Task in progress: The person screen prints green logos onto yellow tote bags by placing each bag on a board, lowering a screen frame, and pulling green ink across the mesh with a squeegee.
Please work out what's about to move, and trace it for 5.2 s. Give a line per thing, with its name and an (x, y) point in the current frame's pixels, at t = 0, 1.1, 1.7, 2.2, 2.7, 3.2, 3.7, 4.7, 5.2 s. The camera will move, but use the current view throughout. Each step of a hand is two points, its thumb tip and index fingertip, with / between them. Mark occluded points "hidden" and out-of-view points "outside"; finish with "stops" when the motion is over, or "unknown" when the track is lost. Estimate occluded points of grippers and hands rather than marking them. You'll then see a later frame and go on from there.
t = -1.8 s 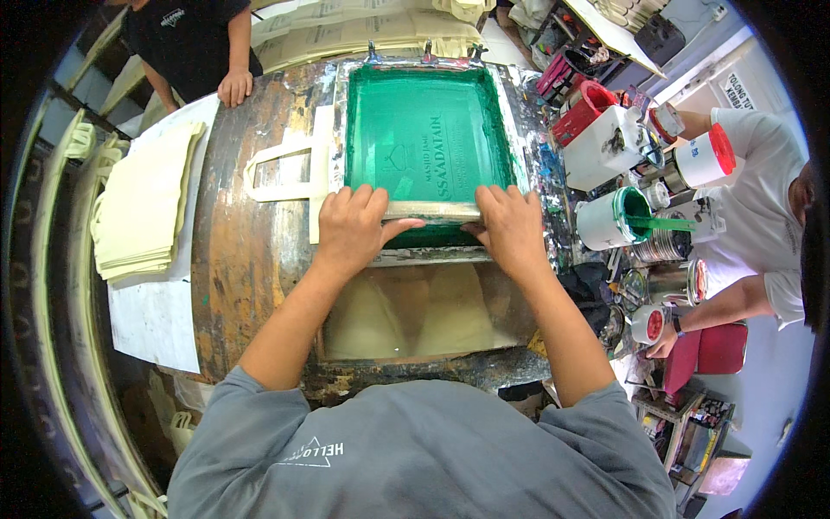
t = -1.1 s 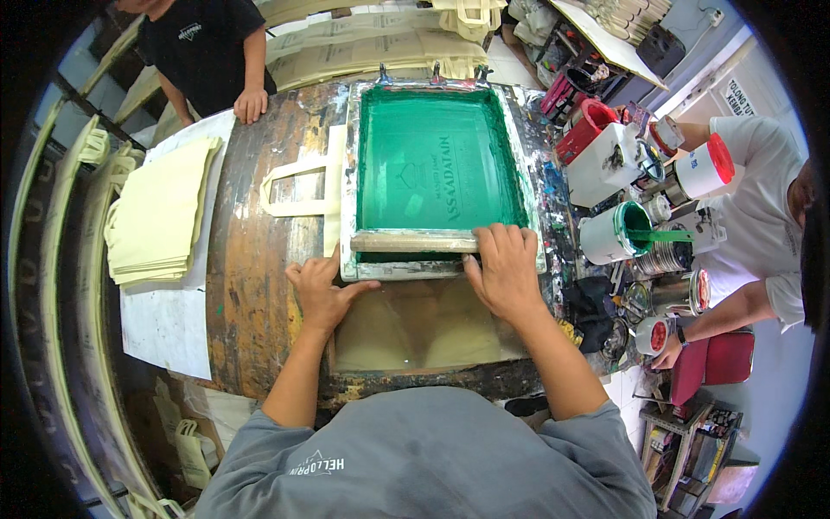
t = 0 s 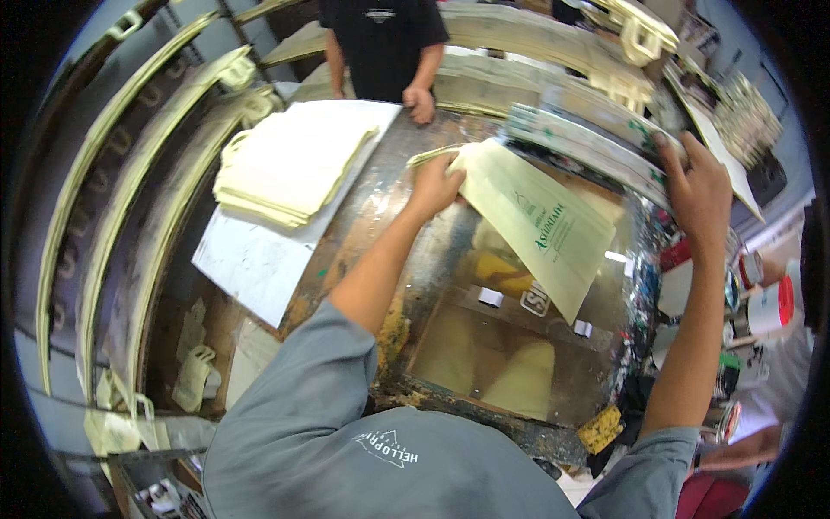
wooden squeegee: (607, 119) (596, 141) (592, 129) (593, 134) (591, 133) (557, 242) (544, 280) (574, 158) (558, 216)
screen frame with green mesh: (590, 153) (577, 179) (580, 166) (593, 175) (578, 170) (561, 242) (557, 242) (565, 246) (565, 246)
yellow tote bag: (534, 221) (291, 36) (291, 36) hidden hidden hidden hidden hidden hidden
yellow tote bag: (296, 158) (284, 163) (499, 229) (548, 248) (544, 250) (489, 227) stops
left hand: (460, 175)/(457, 165) (298, 194)/(293, 188) (548, 314)/(553, 274) (582, 359)/(594, 304) (586, 351)/(592, 294) (497, 304)/(469, 247) (484, 326)/(460, 262) (573, 160)/(542, 145) (563, 222)/(531, 201)
right hand: (656, 142)/(678, 157) (650, 165)/(672, 168) (637, 152)/(666, 173) (636, 140)/(667, 183) (632, 147)/(664, 185) (587, 277)/(609, 250) (571, 307)/(585, 293) (587, 183)/(595, 161) (584, 245)/(594, 220)

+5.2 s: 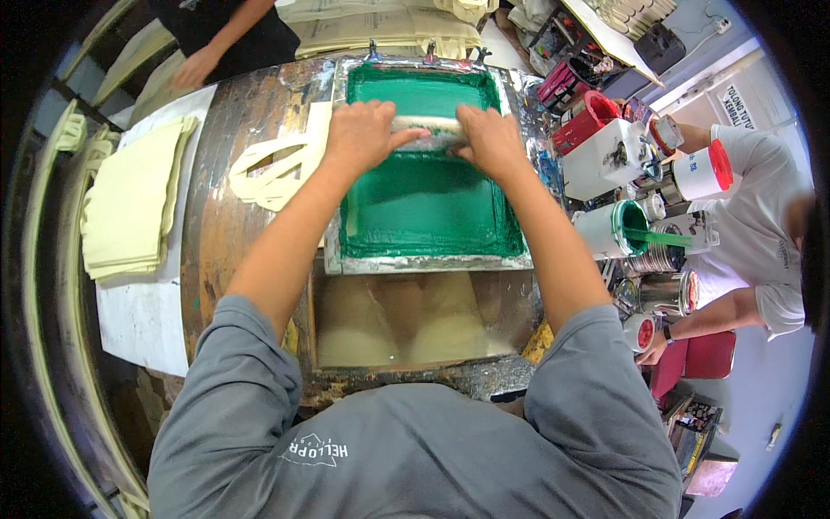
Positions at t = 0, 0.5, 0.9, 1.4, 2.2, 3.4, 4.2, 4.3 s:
wooden squeegee: (418, 131) (424, 220) (418, 203) (420, 15) outside (422, 158) (415, 126) (412, 99)
screen frame with green mesh: (425, 175) (425, 175) (424, 148) (412, 72) (394, 61) (430, 159) (422, 165) (422, 164)
yellow tote bag: (315, 140) (315, 140) (315, 140) (401, 160) (204, 164) hidden hidden hidden
left hand: (424, 137)/(379, 125) (412, 247)/(371, 199) (358, 249)/(320, 207) (331, 206)/(304, 201) (117, 172)/(109, 168) (373, 251)/(327, 197) (375, 281)/(322, 223) (373, 281)/(322, 224)
right hand: (461, 153)/(464, 122) (468, 234)/(474, 205) (471, 220)/(486, 188) (490, 31)/(544, 45) (475, 11)/(526, 26) (477, 187)/(488, 143) (464, 148)/(460, 124) (458, 121)/(454, 94)

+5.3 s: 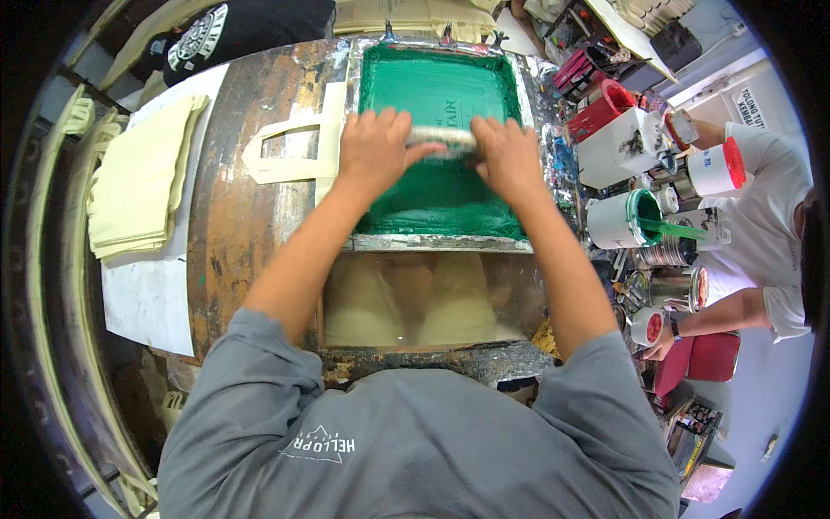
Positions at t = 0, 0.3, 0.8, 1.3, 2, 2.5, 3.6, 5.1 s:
wooden squeegee: (438, 139) (434, 178) (429, 181) outside outside outside outside (434, 198)
screen frame with green mesh: (438, 145) (438, 145) (447, 126) (423, 50) (448, 34) (445, 33) (446, 35) (437, 140)
yellow tote bag: (331, 140) (331, 140) (331, 140) (424, 145) (219, 94) (214, 100) hidden hidden
yellow tote bag: (143, 175) (143, 175) (143, 175) (143, 175) (143, 175) (131, 198) (422, 132) (321, 137)
left hand: (438, 149)/(396, 134) (431, 195)/(397, 169) (363, 217)/(330, 181) (345, 182)/(318, 162) (138, 152)/(114, 162) (166, 215)/(157, 208) (495, 202)/(490, 184) (385, 252)/(334, 199)
right hand: (483, 162)/(477, 132) (477, 206)/(477, 175) (477, 202)/(494, 172) (498, 6)/(545, 11) outside (542, 3)/outside outside/(554, 6) (479, 224)/(487, 193)

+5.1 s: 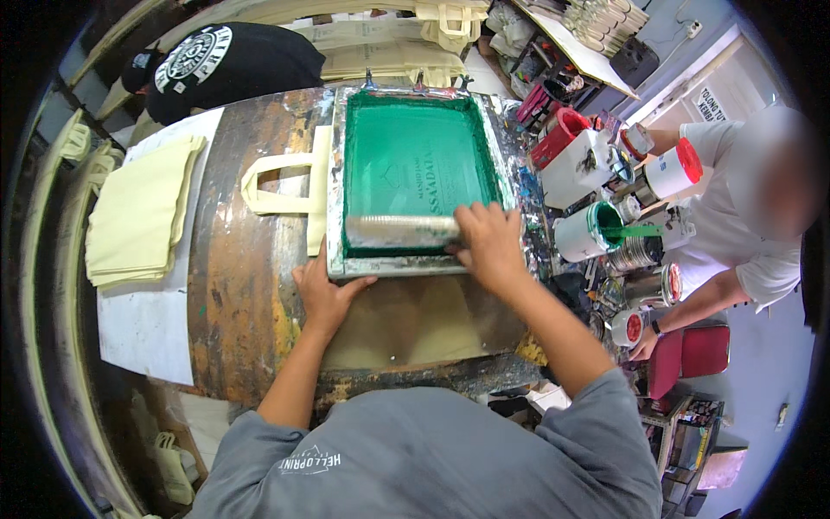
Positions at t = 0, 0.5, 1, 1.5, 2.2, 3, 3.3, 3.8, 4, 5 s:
wooden squeegee: (415, 230) (399, 122) (404, 97) (413, 161) (408, 228) (427, 41) (430, 45) (402, 53) (407, 83) (405, 126)
screen frame with green mesh: (415, 179) (414, 184) (415, 187) (415, 187) (416, 172) (418, 87) (422, 91) (412, 93) (399, 134) (415, 186)
yellow tote bag: (318, 188) (318, 188) (318, 188) (318, 188) (318, 188) (394, 167) (232, 168) (227, 165) (227, 165) hidden
yellow tote bag: hidden hidden hidden hidden hidden (376, 227) (376, 227) (416, 192) (323, 189) (323, 189)
left hand: (374, 281)/(327, 234) (371, 293)/(322, 242) (406, 97)/(379, 75) (410, 167)/(375, 158) (368, 275)/(323, 231) (274, 139)/(266, 134) (177, 165)/(153, 159) (463, 295)/(448, 237) (361, 192)/(323, 153) (375, 291)/(324, 236)
right hand: (457, 251)/(461, 222) (432, 138)/(436, 116) (431, 116)/(428, 89) (447, 183)/(444, 153) (455, 245)/(450, 215) (465, 32)/(513, 61) (460, 34)/(508, 62) (443, 32)/(496, 61) (453, 104)/(486, 84) (442, 143)/(442, 117)

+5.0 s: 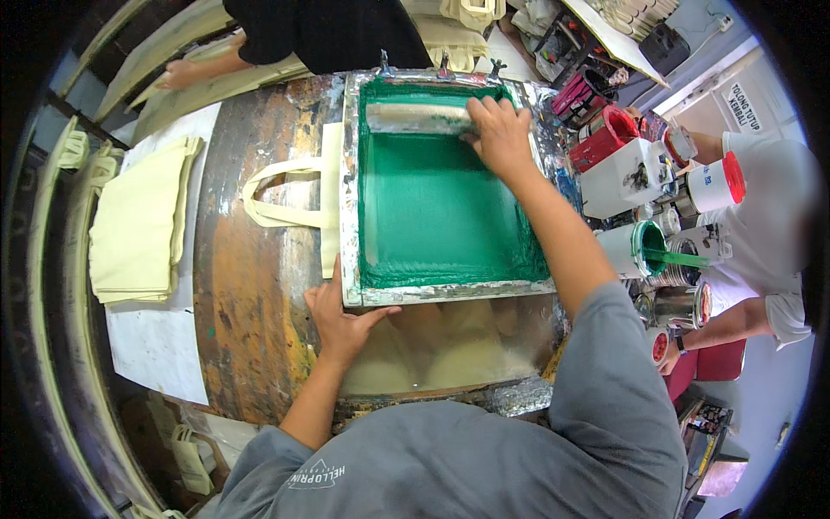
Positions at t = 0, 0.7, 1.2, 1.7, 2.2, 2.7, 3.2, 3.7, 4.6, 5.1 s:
wooden squeegee: (428, 119) (433, 88) (443, 189) (438, 265) (448, 88) (450, 21) (482, 28) (469, 41) (457, 23) (428, 21)
screen frame with green mesh: (441, 192) (446, 192) (446, 192) (440, 194) (430, 154) (433, 84) (441, 92) (433, 105) (473, 94) (472, 81)
yellow tote bag: (329, 197) (329, 197) (329, 197) (329, 197) (432, 207) (300, 157) (177, 176) stops
yellow tote bag: (143, 221) (143, 221) (143, 221) (143, 221) (143, 221) (143, 221) (143, 221) (132, 221) (420, 181) (424, 181)
left hand: (396, 311)/(339, 253) (434, 91)/(399, 73) (442, 201)/(405, 186) (390, 295)/(341, 246) (358, 230)/(313, 212) (210, 146)/(206, 130) (182, 261)/(163, 257) (146, 244)/(144, 239) (533, 245)/(531, 218) (486, 301)/(476, 236)
right hand: (471, 138)/(471, 109) (461, 110)/(463, 77) (486, 208)/(480, 177) (469, 279)/(485, 252) (516, 107)/(563, 91) (546, 22)/(571, 20) (569, 42)/(589, 38) (548, 50)/(580, 41) (507, 19)/(559, 46) outside/(542, 7)

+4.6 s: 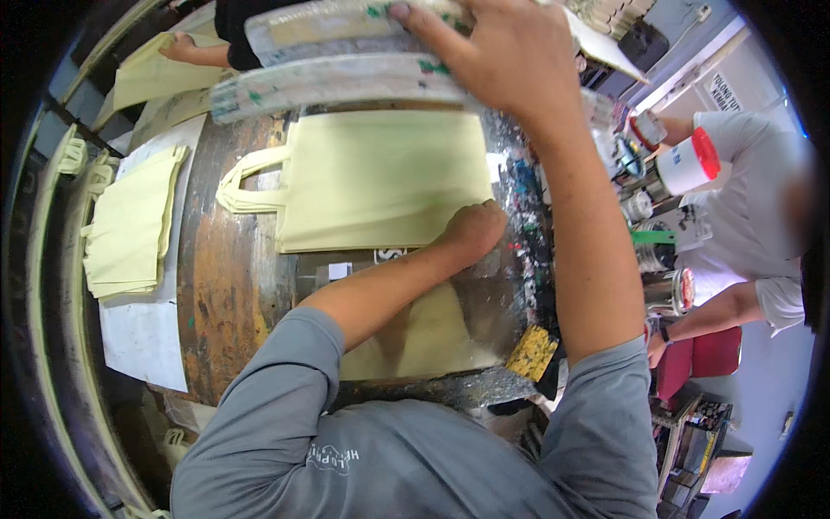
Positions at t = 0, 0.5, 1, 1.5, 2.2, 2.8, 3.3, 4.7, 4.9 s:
wooden squeegee: (357, 26) (338, 29) (347, 32) (356, 35) (329, 22) (312, 27) (397, 172) (381, 83) (387, 98)
screen frame with green mesh: (363, 80) (372, 71) (341, 93) (355, 87) (366, 65) (358, 77) (399, 176) (400, 191) (400, 191)
yellow tote bag: (383, 179) (384, 178) (380, 194) (380, 186) (398, 192) (385, 189) (272, 212) stops
left hand: (494, 235)/(492, 209) (444, 291)/(432, 227) (459, 305)/(442, 239) (411, 214)/(389, 172) (387, 136)/(370, 112) (370, 130)/(346, 96) (349, 274)/(305, 226) (381, 92)/(354, 77) (386, 102)/(357, 94)
right hand: (391, 13)/(462, 28) outside (398, 3)/(462, 45) (403, 17)/(478, 40) outside/(455, 19) outside/(450, 27) (439, 203)/(455, 166) (404, 100)/(406, 73) (411, 112)/(411, 85)

